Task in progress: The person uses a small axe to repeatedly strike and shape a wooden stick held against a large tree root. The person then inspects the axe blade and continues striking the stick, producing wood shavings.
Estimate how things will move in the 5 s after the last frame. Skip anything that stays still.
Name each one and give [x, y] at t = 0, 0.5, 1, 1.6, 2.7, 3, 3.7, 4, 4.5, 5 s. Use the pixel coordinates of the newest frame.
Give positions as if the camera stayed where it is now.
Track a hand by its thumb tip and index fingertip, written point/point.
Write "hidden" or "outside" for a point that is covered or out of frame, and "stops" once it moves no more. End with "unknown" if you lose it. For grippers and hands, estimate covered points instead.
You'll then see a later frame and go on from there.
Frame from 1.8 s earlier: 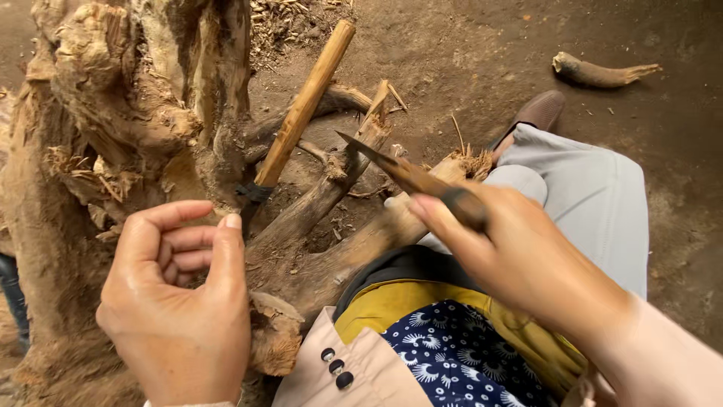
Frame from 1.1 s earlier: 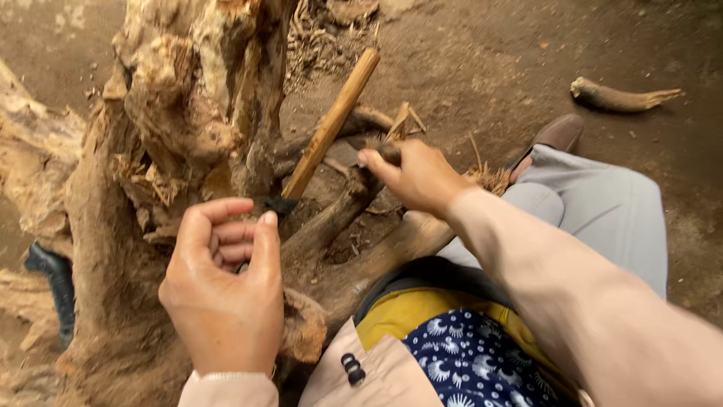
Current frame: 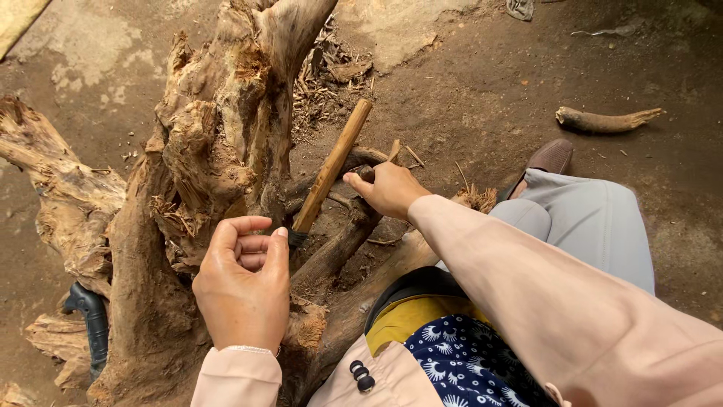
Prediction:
hand saw with wooden handle: [364, 174] [372, 181] [379, 186] [398, 191] [420, 204] [396, 189] [396, 197] [433, 218] [432, 217] [418, 211]
right hand: [341, 176]/[371, 200] [359, 188]/[390, 209] [369, 194]/[399, 215] [408, 200]/[438, 224] [429, 216]/[459, 243] [403, 201]/[444, 231] [409, 209]/[435, 229] [444, 235]/[470, 253] [450, 238]/[458, 245] [424, 234]/[438, 239]

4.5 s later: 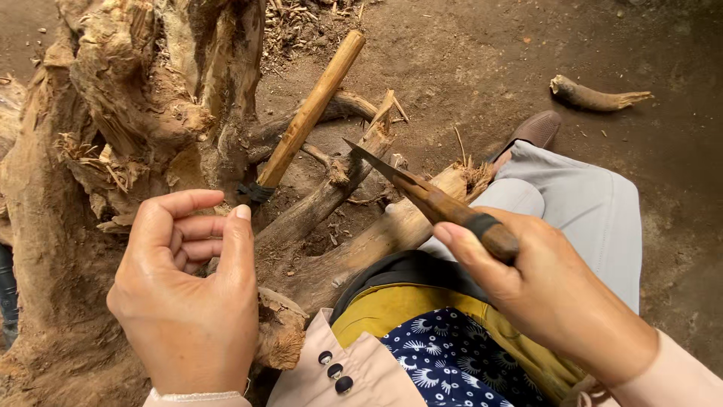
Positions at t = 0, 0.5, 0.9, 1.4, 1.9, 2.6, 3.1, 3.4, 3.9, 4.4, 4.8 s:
hand saw with wooden handle: [424, 194] [409, 185] [439, 188] [515, 187] [464, 205] [389, 168] [369, 162] [408, 182] [408, 176] [396, 170] [412, 178]
right hand: [444, 222]/[446, 227] [414, 214]/[425, 216] [482, 204]/[501, 246] [623, 185]/[610, 235] [513, 222]/[535, 266] [372, 179]/[398, 201] [367, 178]/[394, 193] [424, 209]/[444, 232] [423, 209]/[429, 225] [403, 194]/[423, 211] [428, 202]/[438, 213]

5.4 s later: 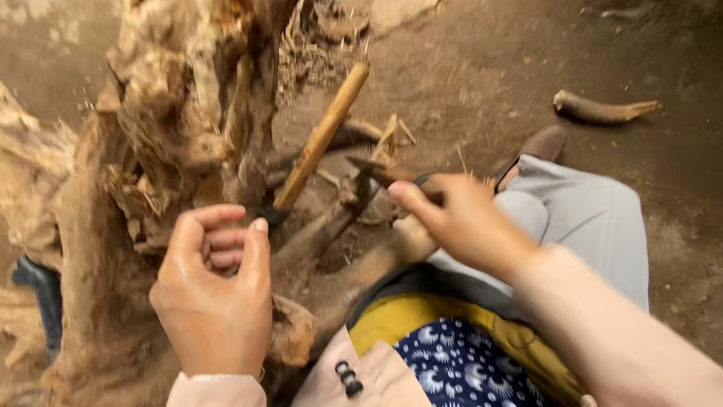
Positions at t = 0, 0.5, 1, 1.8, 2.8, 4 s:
hand saw with wooden handle: [390, 177] [381, 180] [375, 175] [416, 198] [398, 192] [420, 203]
left hand: [260, 218]/[240, 214] [256, 221]/[237, 214] [256, 224]/[237, 220] [251, 233]/[233, 227] stops
right hand: [403, 208]/[426, 228] [374, 191]/[402, 205] [375, 192]/[401, 203] [430, 233]/[437, 236] [408, 223]/[417, 222] [437, 234]/[450, 237]

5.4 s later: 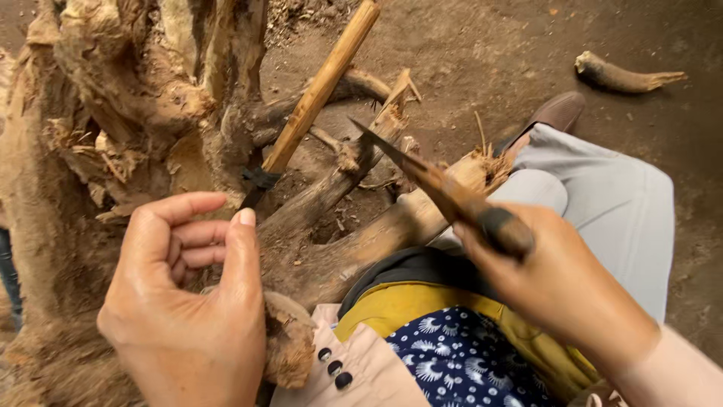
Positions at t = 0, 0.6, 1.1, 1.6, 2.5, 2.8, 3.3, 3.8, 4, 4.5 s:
hand saw with wooden handle: [432, 183] [429, 177] [423, 174] [410, 165] [421, 173] [434, 183] [428, 183] [452, 192] [579, 193] [476, 181]
left hand: [240, 216]/[218, 206] [243, 219]/[223, 211] [241, 216]/[219, 206] [233, 211]/[212, 203] [233, 206]/[209, 199] [233, 212]/[209, 206] [237, 213]/[218, 202] [233, 200]/[211, 193] [236, 202]/[210, 196] [269, 186]/[239, 171]
right hand: [457, 224]/[457, 222] [449, 224]/[451, 217] [446, 216]/[448, 212] [427, 203]/[438, 203] [442, 219]/[452, 218] [452, 223]/[456, 227] [445, 224]/[444, 209] [483, 242]/[496, 248] [646, 144]/[647, 169] [535, 120]/[532, 143]

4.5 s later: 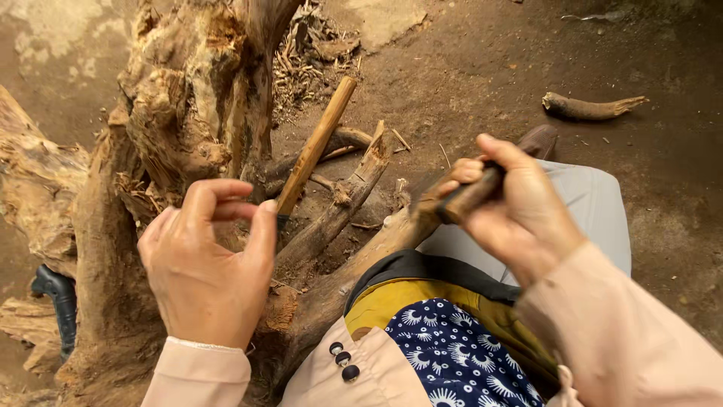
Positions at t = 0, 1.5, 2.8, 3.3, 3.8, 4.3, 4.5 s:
hand saw with wooden handle: [450, 198] [402, 137] [392, 166] [388, 156] [391, 158] [391, 165] [388, 160]
left hand: [268, 201]/[244, 189] [389, 123]/[404, 102] [244, 197]/[235, 199] [245, 192]/[238, 198] stops
right hand: [486, 141]/[489, 159] [403, 154]/[404, 130] [405, 166]/[417, 174] [393, 141]/[412, 158] [401, 136]/[422, 156] [397, 152]/[416, 170] [395, 145]/[412, 162]

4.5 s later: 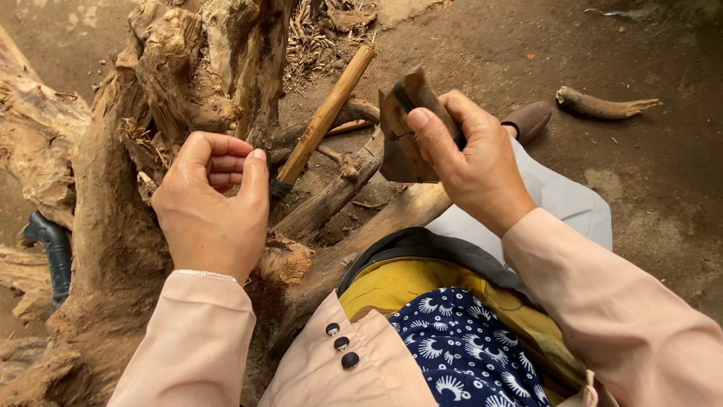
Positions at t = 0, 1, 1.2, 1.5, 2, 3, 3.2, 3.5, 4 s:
hand saw with wooden handle: [403, 133] [387, 146] [394, 126] [397, 116] [386, 130] [392, 114] [390, 114] [383, 125] [397, 117]
right hand: [413, 117]/[427, 139] [388, 130]/[410, 140] [398, 109]/[418, 131] [394, 88]/[420, 115] [388, 104]/[412, 121] [391, 90]/[421, 116] [392, 88]/[422, 117] [376, 92]/[404, 114] [401, 82]/[423, 115]

